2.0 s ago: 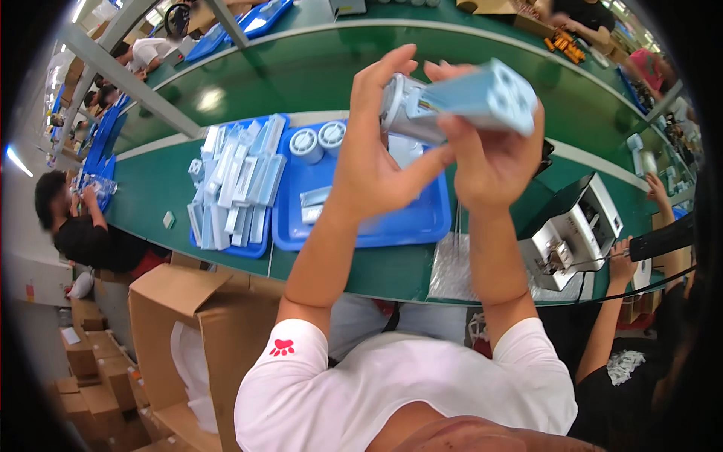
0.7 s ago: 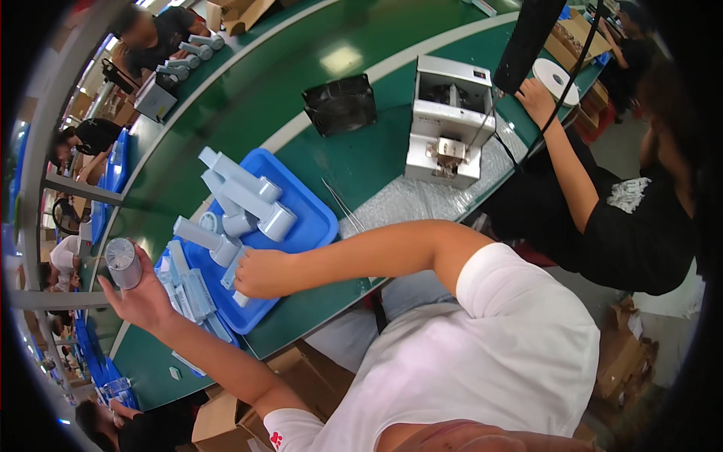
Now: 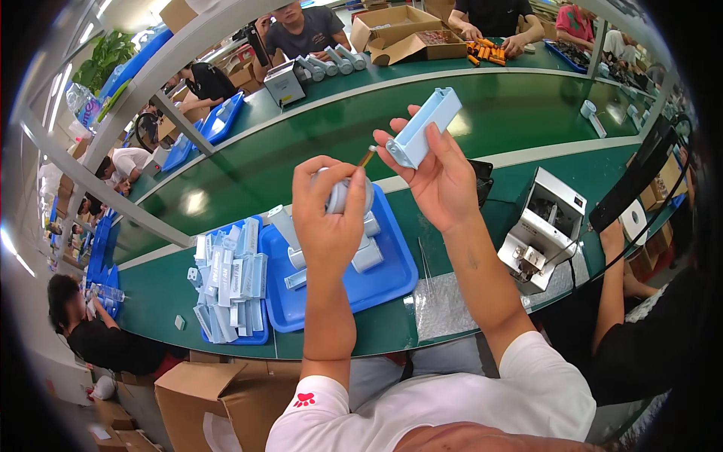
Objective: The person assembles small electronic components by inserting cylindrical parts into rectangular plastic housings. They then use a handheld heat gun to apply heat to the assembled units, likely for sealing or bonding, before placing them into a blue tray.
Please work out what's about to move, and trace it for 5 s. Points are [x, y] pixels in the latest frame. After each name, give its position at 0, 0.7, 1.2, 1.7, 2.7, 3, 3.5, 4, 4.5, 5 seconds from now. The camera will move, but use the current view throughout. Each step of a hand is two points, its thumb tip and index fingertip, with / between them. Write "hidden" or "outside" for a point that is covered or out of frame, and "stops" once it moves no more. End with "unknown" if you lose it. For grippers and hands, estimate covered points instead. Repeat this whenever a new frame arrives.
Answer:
round light blue fan head: [348, 194] [337, 198] [338, 203] [347, 210] [343, 213] [335, 237] [331, 272] [315, 280] stops
light blue rectangular housing: [426, 128] [416, 158] [437, 153] [411, 178] [401, 207] [357, 195] [316, 242] [293, 247] stops
light blue rectangular housing: [296, 279] [296, 279] [296, 279] [296, 279] [296, 279] [296, 279] [304, 277] [285, 291] [327, 266] [361, 201]
left hand: [358, 176]/[353, 172] [364, 186]/[359, 181] [373, 194]/[367, 190] [404, 231]/[356, 177] [392, 212]/[353, 156] [357, 259]/[299, 191] [309, 288]/[296, 277] [296, 302]/[282, 290] [274, 256]/[267, 249] [314, 222]/[308, 208]
right hand: [436, 124]/[411, 109] [413, 185]/[409, 128] [425, 178]/[424, 121] [397, 210]/[396, 151] [364, 224]/[381, 176] [351, 223]/[347, 179] [320, 261]/[312, 237] [317, 276]/[285, 261] [340, 277]/[332, 252] [361, 219]/[358, 191]

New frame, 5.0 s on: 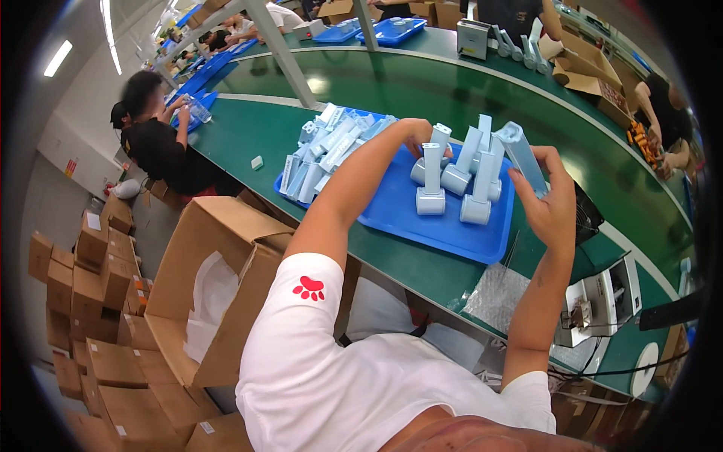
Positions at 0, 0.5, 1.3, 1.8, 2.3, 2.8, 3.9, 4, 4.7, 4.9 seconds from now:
light blue rectangular housing: [524, 159] [551, 153] [614, 174] [599, 179] [619, 188] [592, 174] [566, 178] stops
round light blue fan head: hidden hidden [499, 114] [498, 137] [508, 145] [510, 153] [509, 164] [509, 163] [516, 168] [517, 168]
left hand: [436, 159]/[435, 145] [448, 153]/[455, 143] [487, 98]/[490, 87] [519, 139]/[517, 117] [528, 155]/[531, 130] [533, 165]/[538, 138] [529, 197]/[530, 145] [529, 197]/[531, 146] [540, 186]/[540, 148] [547, 189]/[545, 152]
right hand: [509, 174]/[519, 152] [545, 168]/[555, 133] [608, 181]/[627, 153] [612, 201]/[615, 151] [609, 201]/[598, 158] [598, 197]/[570, 163] [538, 189]/[546, 169] [535, 189]/[544, 169] [527, 183]/[544, 166] [529, 186]/[546, 168]

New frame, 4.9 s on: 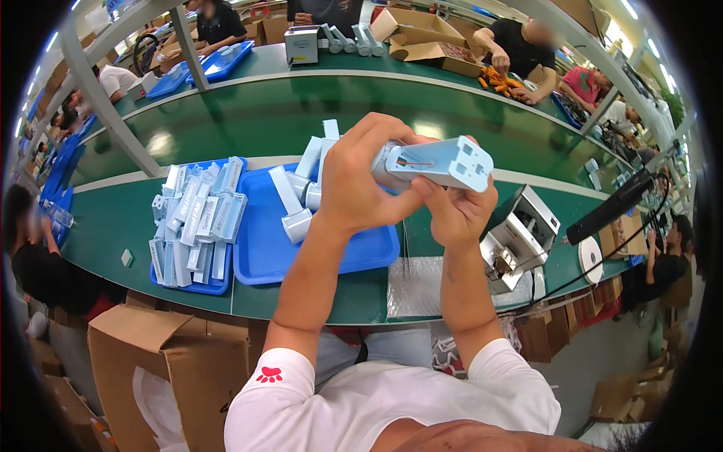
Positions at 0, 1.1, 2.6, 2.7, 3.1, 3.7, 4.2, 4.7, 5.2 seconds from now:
light blue rectangular housing: [441, 162] [354, 290] [415, 276] [420, 273] [439, 262] [441, 267] [445, 266] [456, 275] [457, 277]
round light blue fan head: [386, 166] [337, 311] [398, 303] [402, 300] [408, 284] [412, 288] [415, 286] [421, 291] [421, 292]
black electric screwdriver: [610, 208] [610, 208] [610, 208] [610, 208] [588, 247] [575, 246] [564, 258] [532, 247] [523, 242]
metal tweezers: [407, 240] [407, 241] [406, 223] stops
left hand: [426, 177]/[413, 141] [349, 308]/[340, 292] [408, 300]/[401, 279] [414, 297]/[407, 277] [427, 285]/[419, 271] [429, 287]/[422, 271] [432, 288]/[429, 270] [436, 292]/[433, 275] [436, 293]/[434, 276]
right hand: [407, 183]/[420, 158] [405, 263]/[414, 236] [578, 237]/[610, 240] [588, 226]/[619, 228] [633, 214]/[632, 190] [630, 218]/[621, 194] [619, 225]/[603, 202] [610, 236]/[568, 203] [600, 238]/[568, 202]

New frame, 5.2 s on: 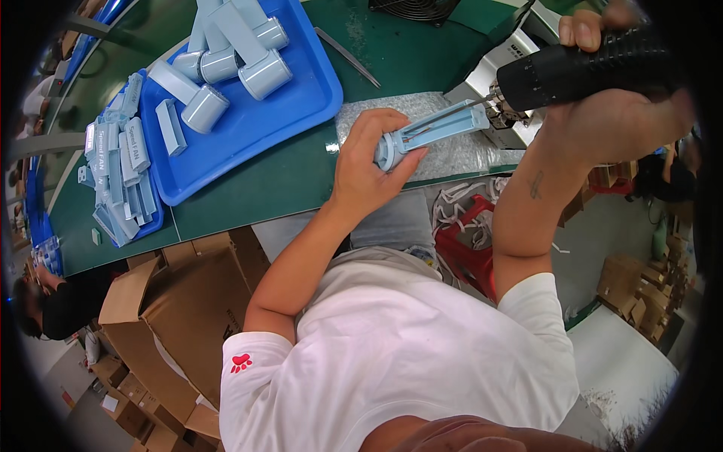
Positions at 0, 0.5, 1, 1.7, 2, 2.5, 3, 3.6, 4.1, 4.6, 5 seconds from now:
light blue rectangular housing: [443, 125] [434, 121] [418, 109] [425, 113] [432, 113] [441, 121] [444, 122] [450, 142] [427, 118] [430, 120] [444, 128]
black electric screwdriver: [585, 68] [626, 93] [659, 92] [653, 90] [638, 117] [592, 78] [587, 80] [586, 105] [662, 105] [642, 99] [617, 97]
left hand: [415, 149]/[405, 126] [411, 146]/[401, 121] [404, 144]/[390, 121] [407, 145]/[395, 119] [410, 145]/[399, 120] [418, 148]/[406, 123] [420, 149]/[407, 124] [420, 157]/[412, 131] [407, 148]/[395, 123] [410, 150]/[398, 123] [419, 151]/[407, 126]

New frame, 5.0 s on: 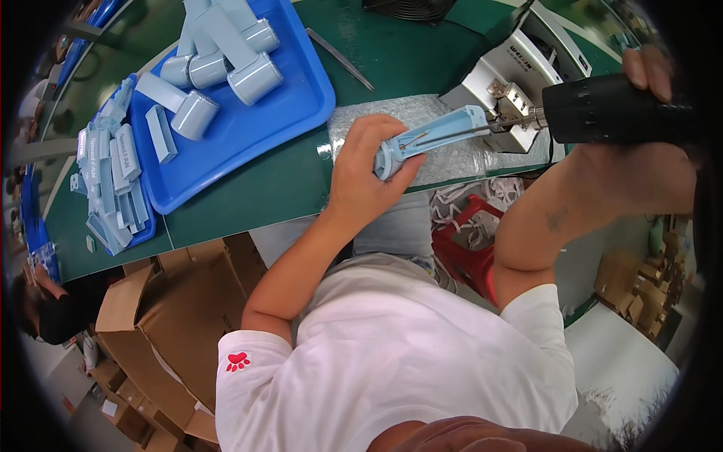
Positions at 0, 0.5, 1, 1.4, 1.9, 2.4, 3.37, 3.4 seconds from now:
light blue rectangular housing: [441, 132] [446, 137] [447, 137] [447, 141] outside outside hidden hidden
round light blue fan head: [389, 159] [390, 159] [388, 160] [389, 161] outside outside hidden hidden
black electric screwdriver: [623, 105] [600, 109] [599, 110] [598, 124] [672, 148] [656, 118] [656, 133] [648, 119]
left hand: [415, 155]/[403, 130] [420, 158]/[406, 132] [419, 160]/[407, 133] [418, 162]/[406, 133] outside [252, 56]/[212, 44] [248, 53]/[217, 42] [246, 70]/[209, 62]

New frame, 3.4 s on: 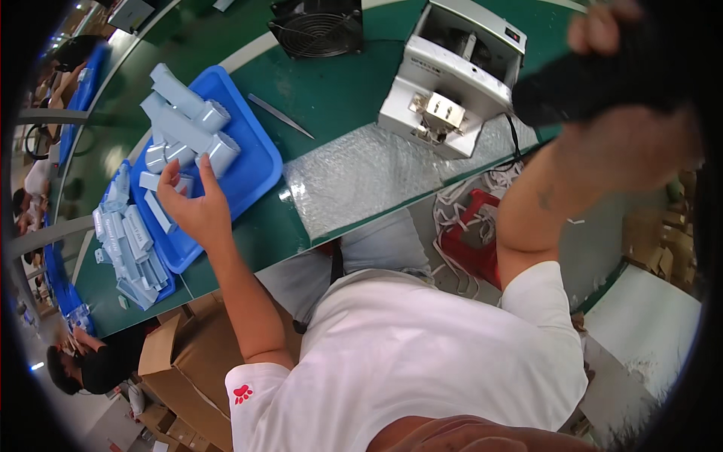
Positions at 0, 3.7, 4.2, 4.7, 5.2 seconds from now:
light blue assembled mini fan: [199, 138] [357, 161] [362, 162] [362, 161] [358, 168]
black electric screwdriver: [593, 81] [500, 58] [496, 66] [491, 74] [467, 91]
left hand: [209, 149]/[180, 149] [357, 175]/[339, 160] stops

